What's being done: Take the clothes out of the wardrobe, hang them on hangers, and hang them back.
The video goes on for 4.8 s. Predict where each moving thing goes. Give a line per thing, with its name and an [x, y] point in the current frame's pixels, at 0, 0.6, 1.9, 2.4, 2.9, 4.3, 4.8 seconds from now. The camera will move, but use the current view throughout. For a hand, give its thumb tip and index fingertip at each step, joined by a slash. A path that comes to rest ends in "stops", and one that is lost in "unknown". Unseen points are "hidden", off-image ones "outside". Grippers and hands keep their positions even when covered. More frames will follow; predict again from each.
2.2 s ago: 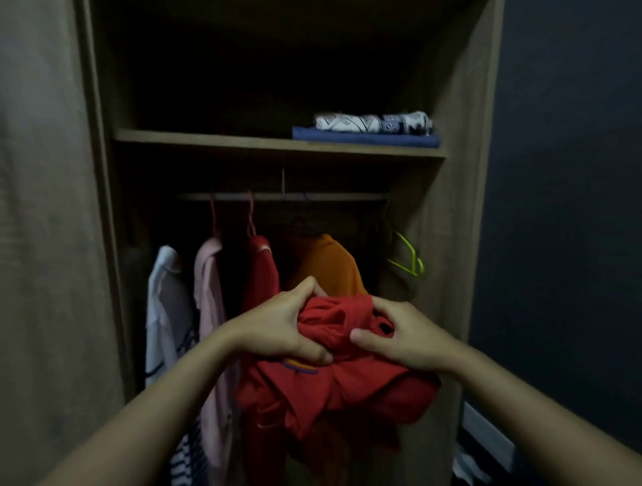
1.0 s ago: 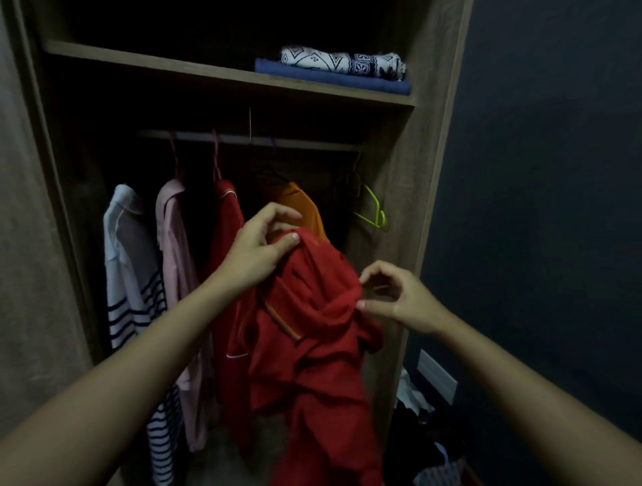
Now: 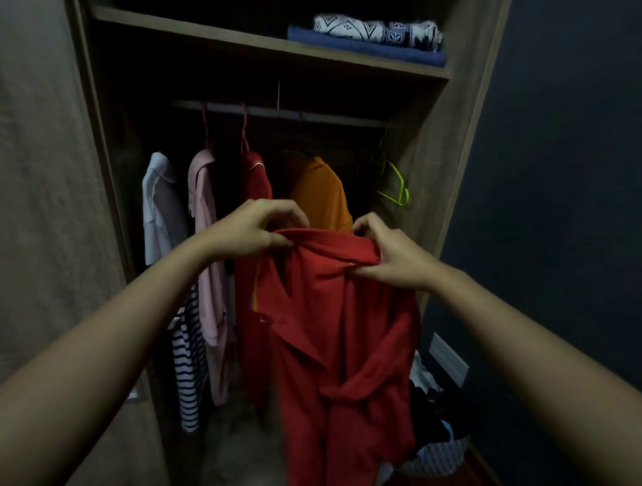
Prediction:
red polo shirt: [341, 351] [333, 347] [413, 374] [406, 318] [409, 303] [403, 332] [402, 358]
lime green plastic hanger: [393, 181] [393, 181] [393, 181] [393, 181] [393, 173] [318, 221] [352, 277]
left hand: [287, 246]/[307, 230] [258, 224]/[288, 198] [351, 324]/[356, 306] [376, 232]/[381, 217] [409, 176]/[398, 182] [263, 261]/[269, 250] [312, 298]/[303, 288]
right hand: [350, 266]/[353, 234] [430, 275]/[408, 292] [438, 251]/[400, 232] [424, 229]/[410, 218] [423, 222]/[413, 207] [419, 253]/[404, 227] [384, 279]/[364, 247]

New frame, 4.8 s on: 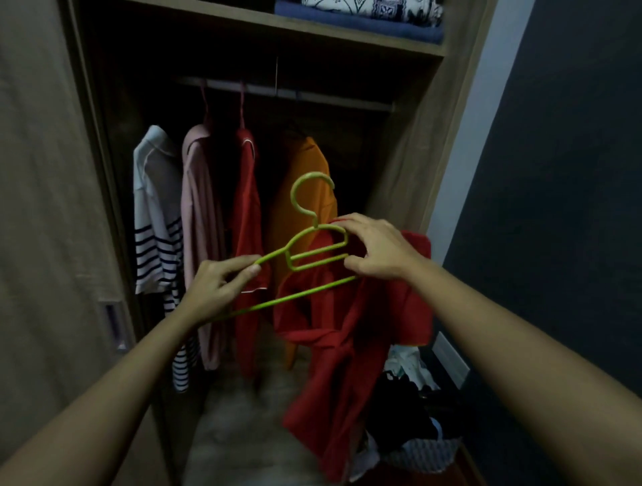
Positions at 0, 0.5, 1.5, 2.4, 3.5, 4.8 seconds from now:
red polo shirt: [351, 336] [388, 372] [326, 374] [305, 371] [362, 254] [347, 210]
lime green plastic hanger: [313, 253] [318, 237] [362, 261] [322, 261] [362, 159] [348, 129]
left hand: [265, 268]/[264, 259] [339, 346]/[343, 322] [286, 267]/[279, 253] [253, 261]/[240, 272] [336, 175]/[330, 166] [321, 166]/[312, 134]
right hand: [342, 257]/[330, 225] [353, 206]/[360, 209] [387, 244]/[391, 248] [373, 267]/[379, 244] [353, 196]/[353, 169] [347, 150]/[344, 145]

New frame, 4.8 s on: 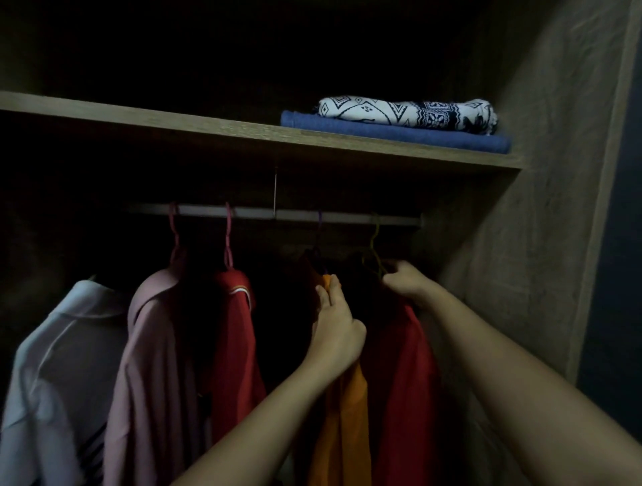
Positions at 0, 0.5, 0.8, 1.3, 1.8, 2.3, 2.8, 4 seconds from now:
red polo shirt: [403, 391] [449, 456] [449, 456] [449, 456] [449, 456] [449, 456] [449, 456] hidden
left hand: [353, 321]/[332, 271] [310, 370]/[286, 313] outside outside outside outside outside outside/[514, 472]
right hand: [380, 284]/[371, 275] [392, 333]/[389, 298] outside outside outside outside outside outside

